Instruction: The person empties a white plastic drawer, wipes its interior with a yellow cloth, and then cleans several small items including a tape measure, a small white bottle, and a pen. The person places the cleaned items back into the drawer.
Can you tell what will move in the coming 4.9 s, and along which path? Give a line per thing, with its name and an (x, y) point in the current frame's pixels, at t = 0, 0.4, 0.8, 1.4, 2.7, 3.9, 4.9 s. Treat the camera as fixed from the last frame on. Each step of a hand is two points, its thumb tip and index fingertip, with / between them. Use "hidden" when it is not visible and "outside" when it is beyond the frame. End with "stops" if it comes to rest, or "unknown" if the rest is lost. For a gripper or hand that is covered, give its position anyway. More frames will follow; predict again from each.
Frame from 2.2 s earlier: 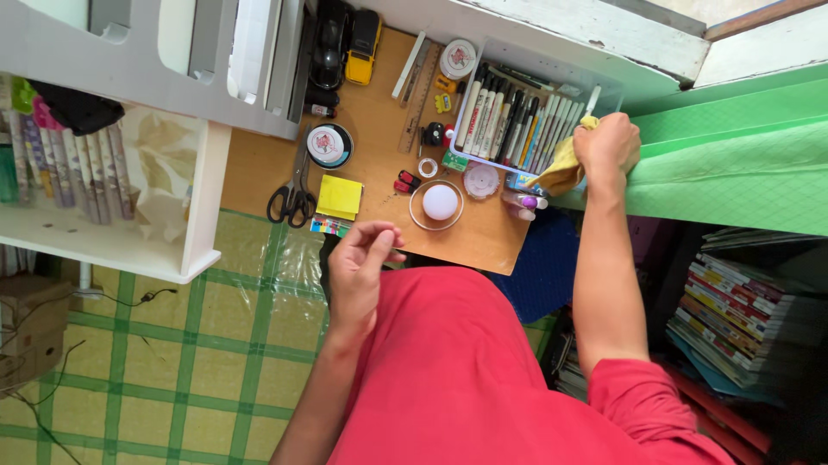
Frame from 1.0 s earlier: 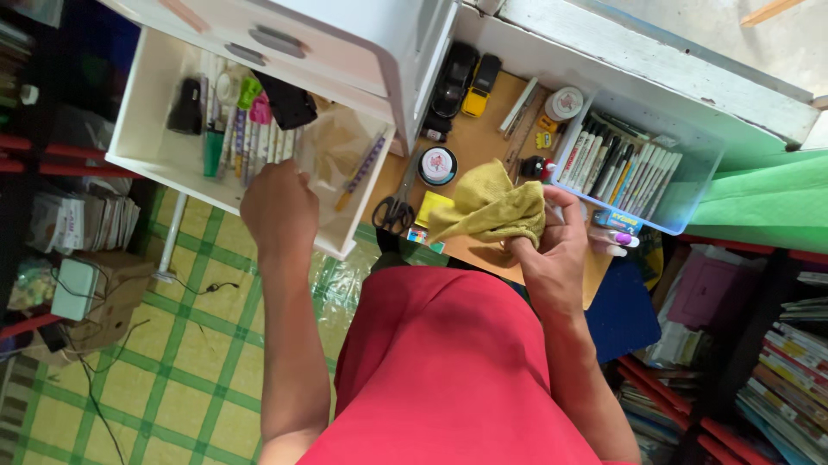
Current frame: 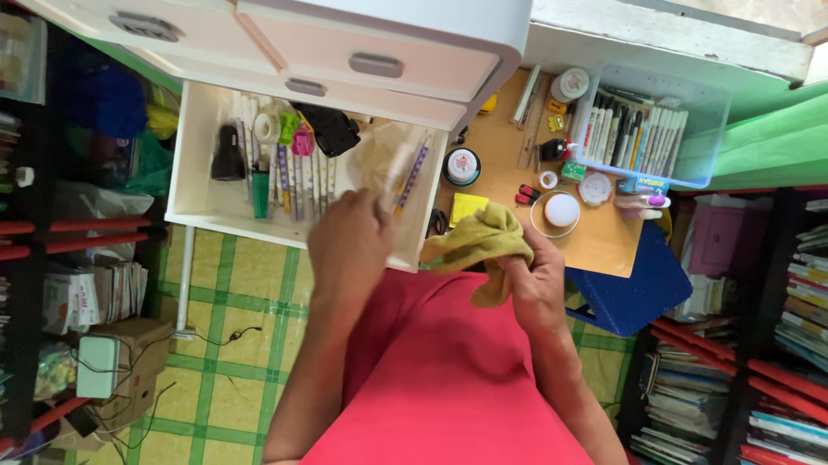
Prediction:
yellow cloth: (484, 243) (468, 260) (474, 264) (493, 267) (675, 225) (601, 207) (489, 221)
white capped pen: hidden hidden hidden (490, 227) (656, 172) (678, 142) (678, 142)
left hand: (382, 210)/(374, 212) (444, 289)/(445, 279) (425, 261)/(425, 256) (494, 228)/(502, 207) (667, 193)/(652, 169) (413, 202)/(411, 195) (446, 230)/(448, 226)
right hand: (502, 242)/(491, 222) (484, 234)/(462, 231) (498, 237)/(470, 240) (498, 257)/(487, 229) (694, 197)/(683, 187) (614, 183)/(610, 178) (497, 223)/(508, 191)

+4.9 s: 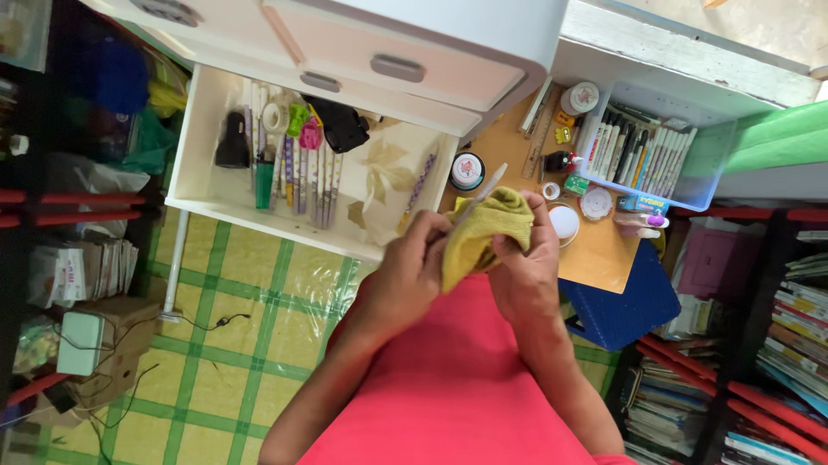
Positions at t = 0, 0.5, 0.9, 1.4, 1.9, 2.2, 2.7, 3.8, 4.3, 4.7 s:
yellow cloth: (489, 230) (452, 265) (448, 269) (402, 303) (435, 299) (449, 308) (515, 284) (621, 286) (668, 235) (708, 163)
slim white pen with gray tip: (474, 204) (475, 223) (425, 252) (434, 260) (442, 266) (446, 270) (510, 240) (574, 202) (636, 229) (698, 156)
left hand: (446, 235)/(448, 231) (429, 263)/(435, 259) (415, 275)/(416, 270) (394, 260)/(400, 255) (439, 258)/(442, 252) (456, 238)/(459, 234) (521, 243)/(522, 235) (612, 184)/(608, 161) (646, 228)/(649, 216) (641, 231)/(635, 215)
right hand: (497, 232)/(511, 201) (468, 244)/(453, 231) (465, 238)/(445, 239) (406, 293)/(395, 277) (444, 290)/(436, 274) (457, 306)/(448, 287) (522, 274)/(509, 265) (625, 285)/(609, 273) (662, 240)/(659, 230) (712, 148)/(721, 149)

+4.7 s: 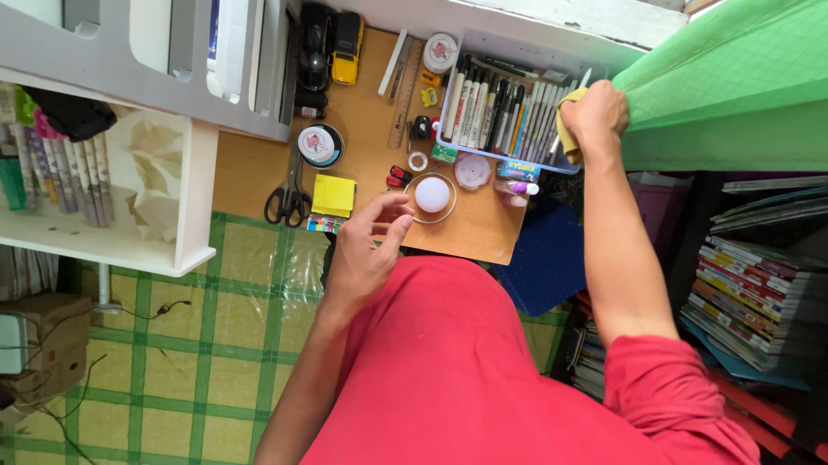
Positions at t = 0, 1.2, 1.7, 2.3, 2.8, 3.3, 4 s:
yellow cloth: (571, 121) (329, 215) (252, 245) (187, 245) (195, 279) (226, 283) (378, 242)
slim white pen with gray tip: (569, 114) (551, 121) stops
white pen with wide cap: hidden hidden hidden (196, 224) (163, 240) (183, 220) (331, 167)
left hand: (405, 215)/(406, 196) (109, 196)/(100, 197) (117, 197)/(118, 190) (159, 251)/(165, 237) (110, 236)/(142, 228) (173, 217)/(174, 209) (330, 198)/(329, 193)
right hand: (571, 105)/(583, 105) (317, 214)/(320, 198) (243, 230)/(248, 202) (182, 235)/(175, 229) (183, 274)/(186, 290) (206, 282)/(216, 286) (359, 253)/(360, 221)

